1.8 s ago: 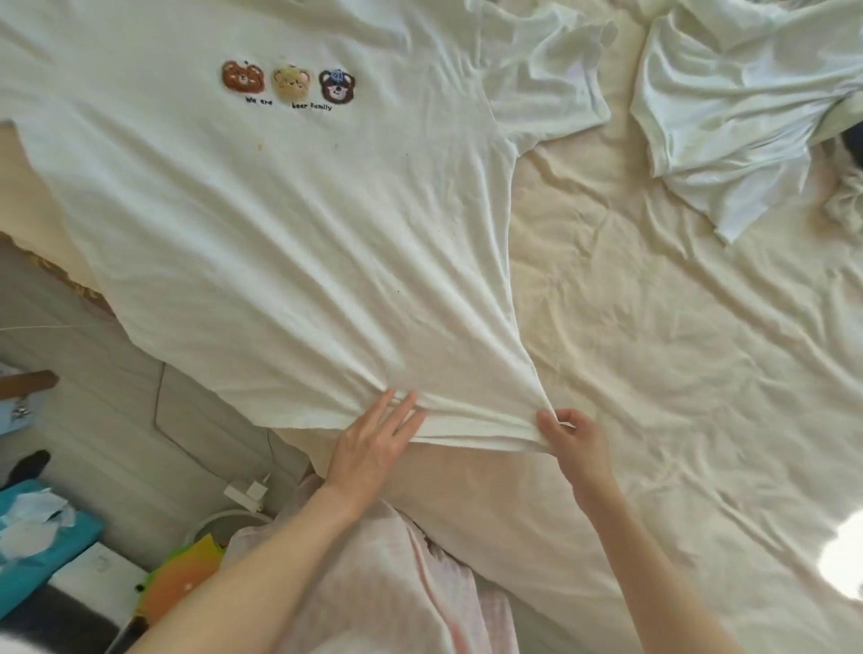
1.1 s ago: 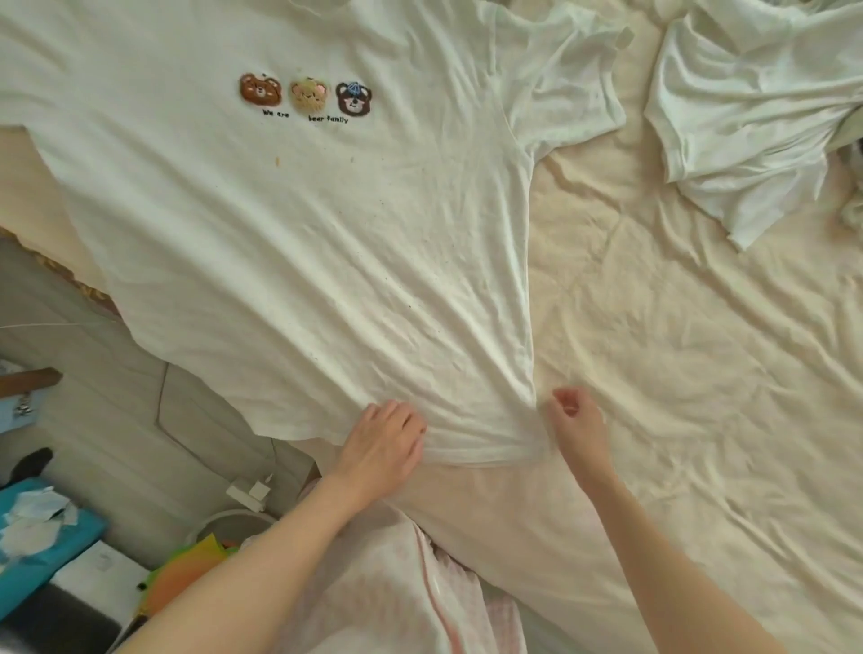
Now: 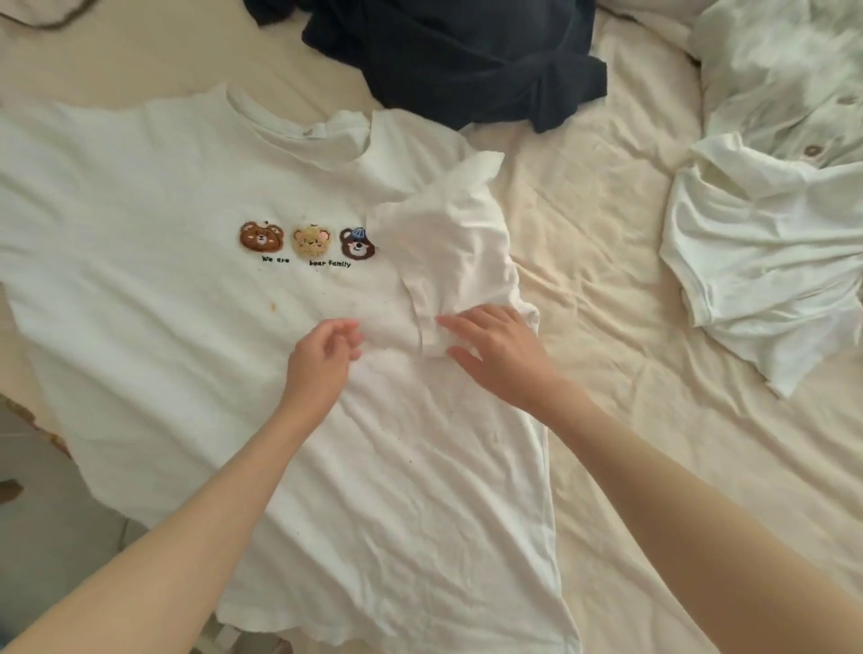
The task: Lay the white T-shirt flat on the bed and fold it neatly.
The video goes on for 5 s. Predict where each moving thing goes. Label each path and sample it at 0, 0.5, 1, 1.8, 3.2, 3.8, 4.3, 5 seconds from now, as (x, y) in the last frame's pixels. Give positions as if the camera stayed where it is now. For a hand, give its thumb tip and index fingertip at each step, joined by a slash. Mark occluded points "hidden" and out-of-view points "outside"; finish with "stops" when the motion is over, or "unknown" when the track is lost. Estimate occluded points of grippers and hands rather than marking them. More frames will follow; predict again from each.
white T-shirt with bear print: (317, 371) (322, 355) (332, 340) (321, 328) (258, 357) (102, 302) (282, 358) (228, 347)
left hand: (341, 337)/(361, 325) (457, 150)/(443, 141) (504, 158)/(502, 160) (411, 177)/(402, 177) outside/(1, 322) outside (60, 326)/(84, 281) outside/(39, 298)
right hand: (454, 343)/(445, 321) (474, 337)/(475, 306) (472, 344)/(472, 313) (467, 337)/(446, 297) (167, 380)/(182, 323) (27, 202)/(51, 218) (126, 147)/(208, 151) (93, 116)/(103, 102)

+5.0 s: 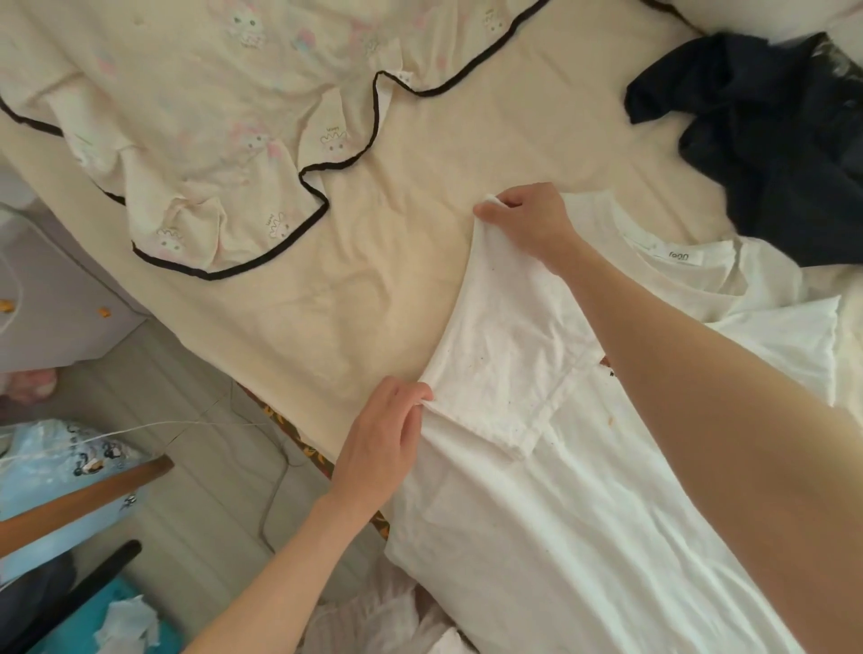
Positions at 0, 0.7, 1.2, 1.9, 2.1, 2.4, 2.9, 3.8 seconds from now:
white T-shirt with bear print: (587, 465) (616, 460) (617, 474) (605, 478) (605, 480) (617, 506) (637, 537) (752, 526)
left hand: (416, 398)/(428, 397) (421, 431)/(412, 421) (385, 527)/(380, 564) outside outside outside outside (387, 579)/(380, 582)
right hand: (477, 208)/(517, 210) (473, 381)/(472, 342) (536, 588)/(547, 537) outside outside outside outside outside

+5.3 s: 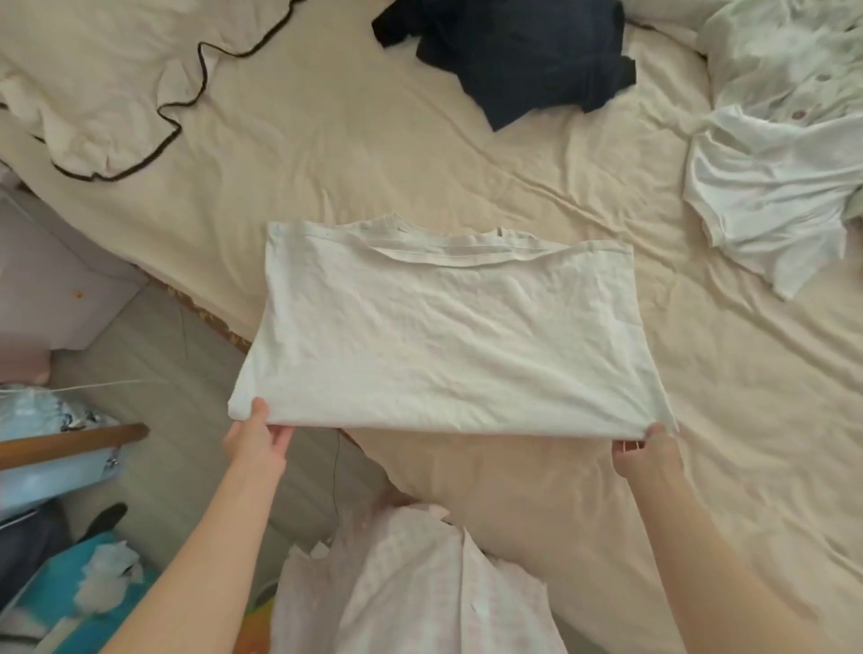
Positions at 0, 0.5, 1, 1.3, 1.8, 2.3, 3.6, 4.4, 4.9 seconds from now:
white T-shirt with bear print: (452, 334) (455, 344) (455, 344) (476, 356) (472, 349) (509, 353) (532, 340) (533, 347) (551, 417)
left hand: (269, 398)/(264, 394) (298, 387)/(298, 384) (358, 235)/(362, 226) (289, 396)/(287, 403) (277, 396)/(286, 394) (445, 344)/(438, 353) (447, 459)/(466, 445) (478, 430)/(478, 424) (485, 470)/(482, 474)
right hand: (641, 419)/(650, 428) (571, 378)/(564, 375) (538, 233)/(529, 231) (397, 365)/(392, 343) (391, 401)/(389, 363) (551, 404)/(533, 405) (642, 452)/(649, 448) (625, 445)/(627, 440) (677, 500)/(682, 502)

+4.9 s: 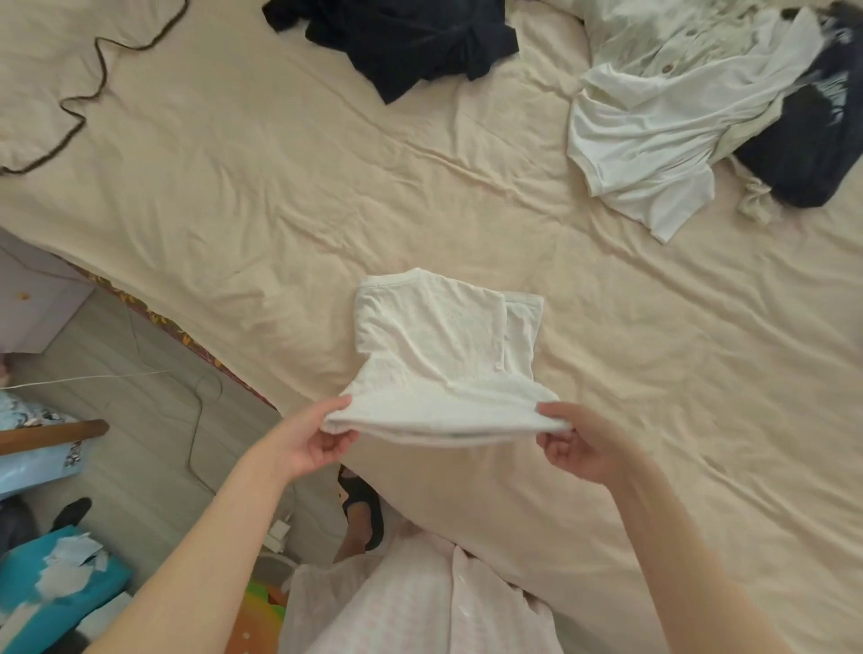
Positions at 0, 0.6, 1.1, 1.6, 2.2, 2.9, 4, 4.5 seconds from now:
white T-shirt with bear print: (449, 364) (444, 323) (445, 324) (447, 322) (443, 327) (446, 440) outside outside
left hand: (356, 402)/(358, 408) (419, 341)/(420, 306) (372, 334)/(368, 327) (386, 320)/(373, 323) (366, 315)/(370, 322) (351, 403)/(353, 398) outside outside
right hand: (530, 415)/(536, 417) (466, 344)/(470, 311) (507, 340)/(514, 324) (492, 351)/(506, 328) (508, 324)/(512, 332) (535, 473)/(532, 465) outside outside

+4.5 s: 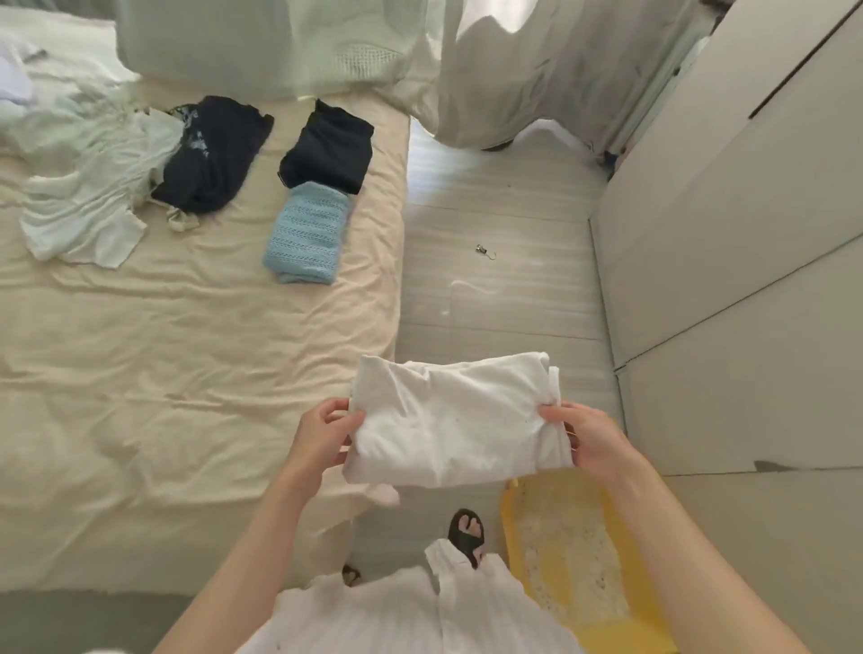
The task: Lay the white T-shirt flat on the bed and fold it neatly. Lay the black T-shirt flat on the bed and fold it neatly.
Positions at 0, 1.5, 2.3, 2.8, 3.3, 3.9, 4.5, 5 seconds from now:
white T-shirt with bear print: (456, 419) (296, 215) (303, 230) stops
left hand: (360, 417)/(364, 412) (281, 255)/(254, 270) (282, 221)/(252, 231) (297, 428)/(244, 461) outside outside outside outside
right hand: (536, 415)/(536, 408) (309, 161)/(294, 151) (286, 184)/(257, 177) (274, 294)/(221, 280) (148, 506)/(89, 467) outside outside outside

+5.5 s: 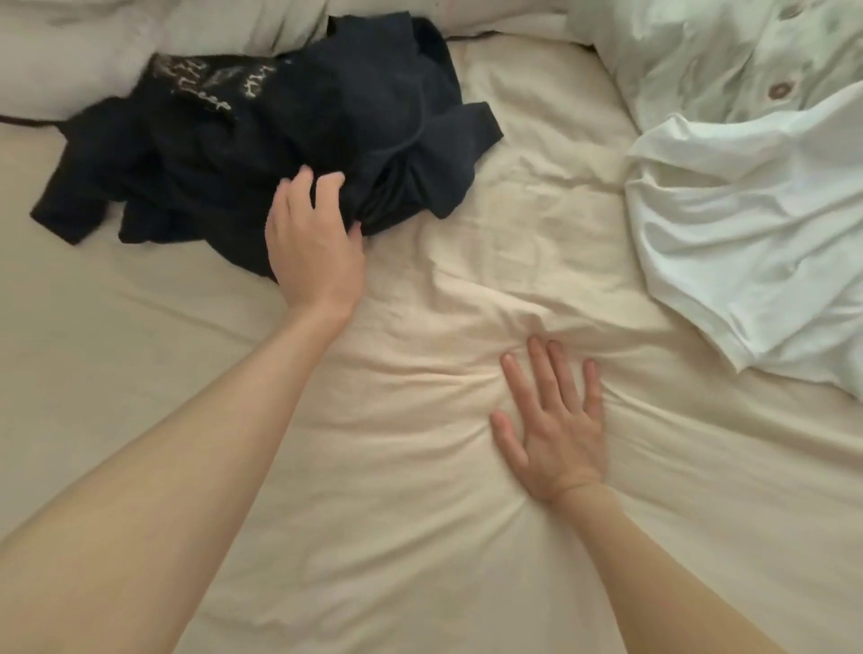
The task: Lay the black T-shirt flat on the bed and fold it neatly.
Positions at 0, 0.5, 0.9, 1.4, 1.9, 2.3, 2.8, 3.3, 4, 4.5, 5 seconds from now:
black T-shirt with leopard lettering: (317, 142) (340, 267) (416, 599) outside outside outside outside hidden hidden hidden outside
left hand: (350, 218)/(327, 169) (389, 467)/(378, 479) outside outside outside (336, 481)/(324, 409) (368, 566)/(369, 537) unknown
right hand: (496, 410)/(510, 351) (517, 396)/(512, 358) outside/(515, 635) outside outside (469, 425)/(480, 349) (553, 606)/(584, 609) unknown

